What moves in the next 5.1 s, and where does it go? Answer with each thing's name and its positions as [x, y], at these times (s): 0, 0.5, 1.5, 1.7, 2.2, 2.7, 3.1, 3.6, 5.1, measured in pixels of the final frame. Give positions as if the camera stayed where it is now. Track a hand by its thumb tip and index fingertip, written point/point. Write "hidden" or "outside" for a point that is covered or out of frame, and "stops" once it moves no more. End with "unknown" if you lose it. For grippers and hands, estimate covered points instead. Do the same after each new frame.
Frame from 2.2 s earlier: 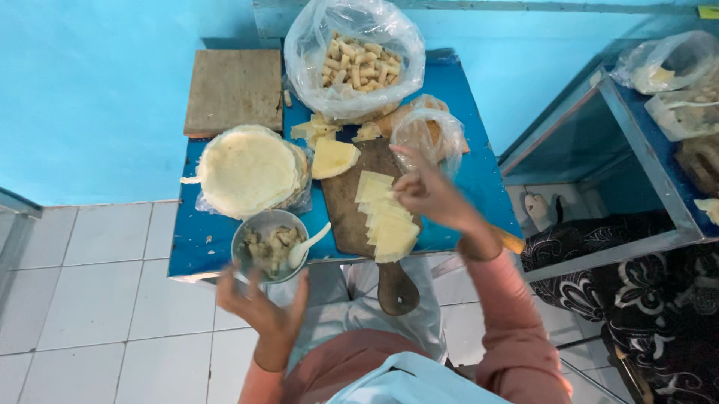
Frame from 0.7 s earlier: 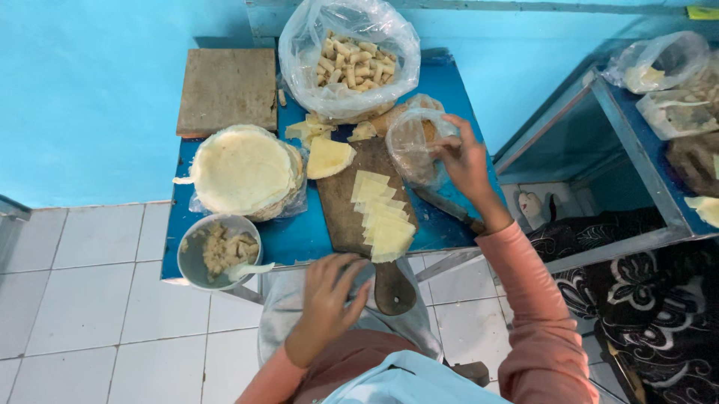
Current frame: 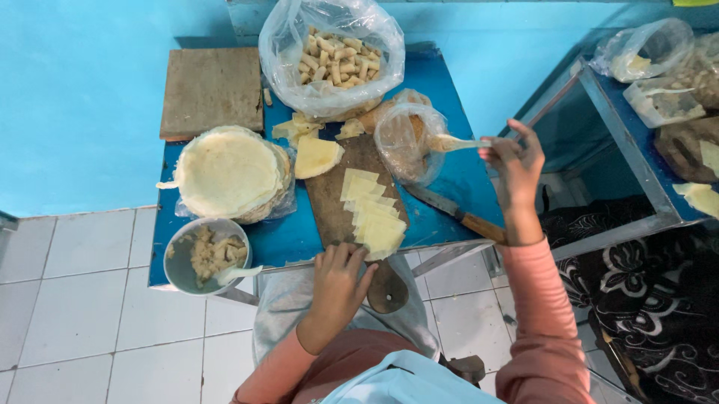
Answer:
white plastic filling spoon: [458, 144] [406, 222] [405, 222] [406, 221] [459, 150] [424, 156] stops
left hand: [374, 268]/[368, 251] [369, 256]/[372, 233] [377, 264]/[380, 238] [378, 263]/[381, 236] [368, 269]/[357, 268] [370, 259]/[359, 262] [370, 256]/[364, 257] [377, 254]/[376, 248] [375, 247]/[376, 242]
right hand: [499, 139]/[510, 121] [433, 209]/[441, 185] [429, 207]/[437, 184] [431, 206]/[438, 183] [490, 151]/[507, 131] [396, 235]/[412, 203] [392, 246]/[407, 209] [392, 246]/[409, 217] [389, 242]/[388, 227]

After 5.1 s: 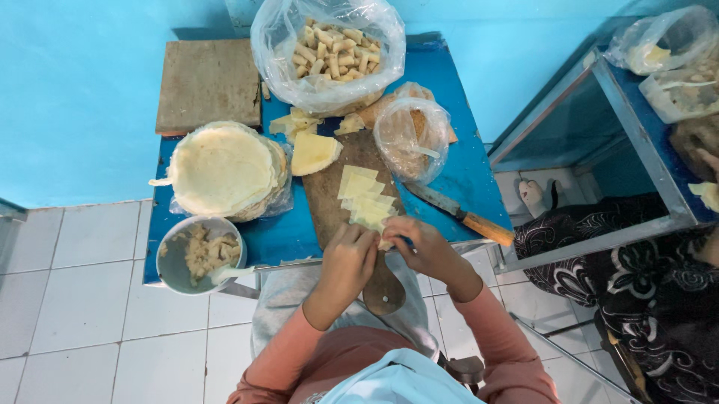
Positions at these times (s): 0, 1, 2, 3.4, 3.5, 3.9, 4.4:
white plastic filling spoon: [426, 151] [426, 151] [426, 151] [428, 149] [429, 150] [430, 145] [457, 145]
left hand: [375, 245]/[376, 240] [368, 237]/[368, 233] [376, 227]/[357, 197] [371, 246]/[356, 241] [373, 249]/[358, 244] [370, 245]/[361, 245] [358, 247]/[351, 240]
right hand: [389, 240]/[388, 224] [379, 239]/[373, 217] [387, 227]/[386, 191] [424, 158]/[429, 126] [426, 154]/[431, 123] [433, 143]/[442, 120] [492, 143]/[506, 124]

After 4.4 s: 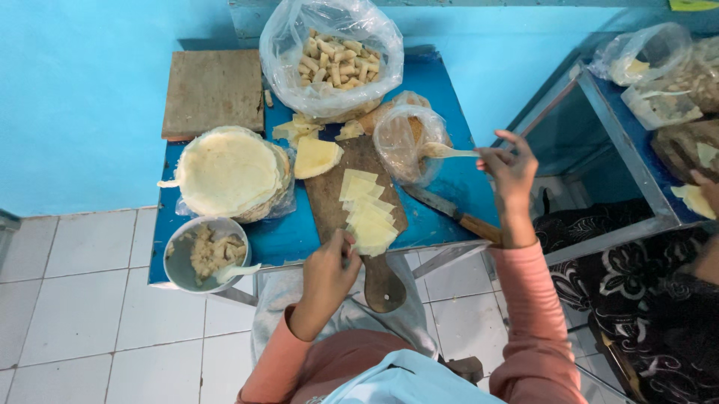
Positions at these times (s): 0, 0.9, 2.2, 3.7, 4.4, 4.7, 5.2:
white plastic filling spoon: [452, 151] [383, 240] [441, 173] [422, 200] [439, 182] stops
left hand: [357, 251]/[350, 244] [353, 245]/[351, 241] [356, 251]/[354, 244] [360, 246]/[357, 240] [368, 242]/[366, 235] stops
right hand: [485, 149]/[498, 132] [420, 250]/[425, 242] [468, 172]/[479, 157] [458, 212]/[471, 206] [387, 243]/[391, 217] [386, 238]/[388, 215] [382, 241]/[378, 218]

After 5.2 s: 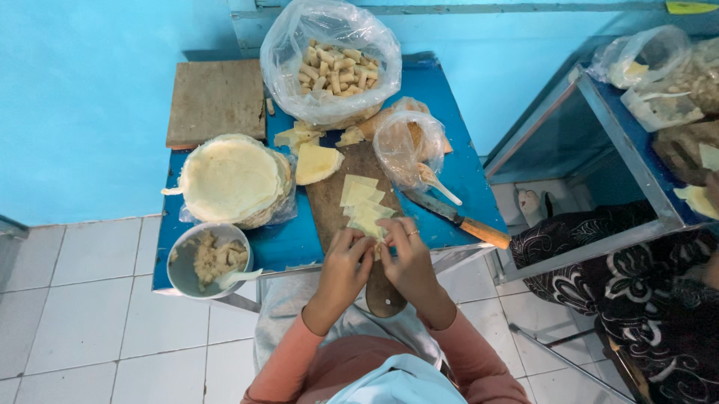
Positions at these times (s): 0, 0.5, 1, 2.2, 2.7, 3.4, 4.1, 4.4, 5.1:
yellow pastry wrapper piece: [376, 240] [371, 241] [377, 243] [375, 243] [370, 243] [370, 234] [359, 221] [358, 216] [396, 227]
left hand: [371, 251]/[373, 242] [371, 250]/[366, 233] [370, 251]/[369, 244] [370, 247]/[368, 241] [368, 252]/[367, 243] [361, 239]/[361, 236] [356, 232]/[356, 226] [353, 226]/[349, 206] [354, 233]/[336, 206]
right hand: [384, 246]/[379, 223] [378, 248]/[374, 233] [383, 257]/[384, 231] [377, 240]/[369, 217] [379, 245]/[372, 222] [373, 232]/[359, 208] [367, 230]/[358, 208] [366, 224]/[361, 197] [399, 242]/[384, 189]

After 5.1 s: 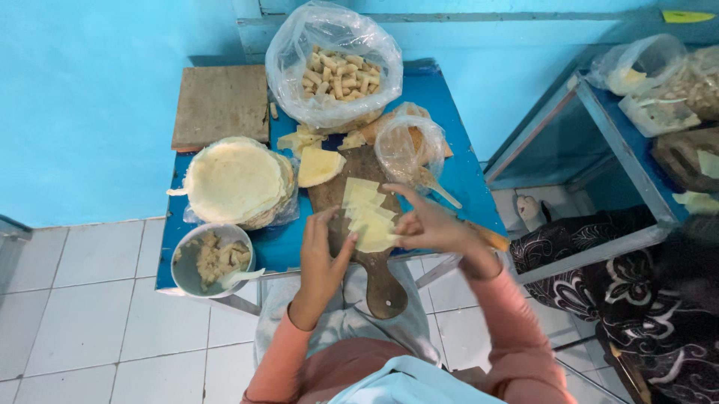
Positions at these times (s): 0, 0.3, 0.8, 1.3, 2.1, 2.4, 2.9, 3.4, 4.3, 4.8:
white plastic filling spoon: [440, 190] [440, 190] [435, 186] [434, 172] [431, 150] [444, 145] [442, 147] [442, 147] [390, 233] [382, 241]
left hand: [355, 235]/[338, 208] [362, 238]/[347, 212] [364, 240]/[350, 214] [365, 241]/[352, 216] [362, 244]/[350, 220] [361, 246]/[351, 222] [363, 246]/[355, 225] [363, 246]/[353, 225] [357, 251]/[347, 243] [356, 248]/[349, 233]
right hand: [400, 245]/[385, 192] [418, 133]/[437, 79] [442, 198]/[452, 157] [425, 147]/[416, 124] [449, 142]/[456, 123] [467, 136]/[482, 124] [461, 136]/[474, 124] [464, 134]/[480, 122] [411, 246]/[424, 239] [408, 262]/[406, 257]

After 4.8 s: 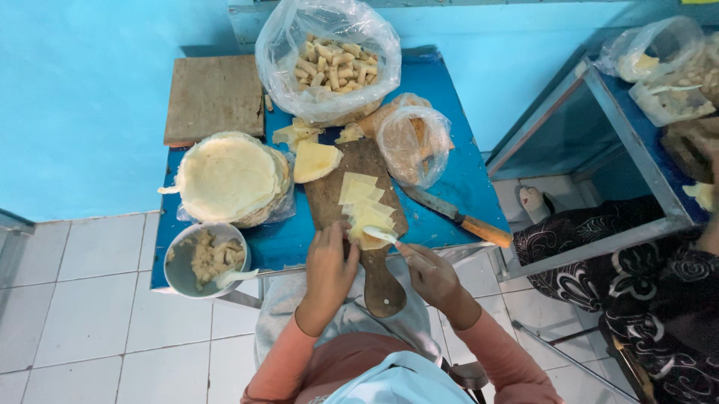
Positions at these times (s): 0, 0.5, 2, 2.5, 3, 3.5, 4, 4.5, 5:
white plastic filling spoon: [382, 236] [436, 181] hidden hidden hidden hidden hidden hidden hidden
left hand: [355, 243]/[348, 228] [355, 240]/[350, 226] [369, 241]/[369, 228] [370, 253]/[369, 237] [366, 235]/[368, 227] [364, 238]/[367, 231] [370, 239]/[367, 229] [366, 239]/[365, 230] [363, 227]/[364, 224]
right hand: [408, 257]/[406, 252] [457, 202]/[468, 199] [376, 240]/[379, 209] [382, 240]/[379, 216] [383, 232]/[380, 210] [378, 236]/[375, 212] [381, 230]/[377, 205] [379, 229]/[377, 201] [377, 234]/[371, 208]

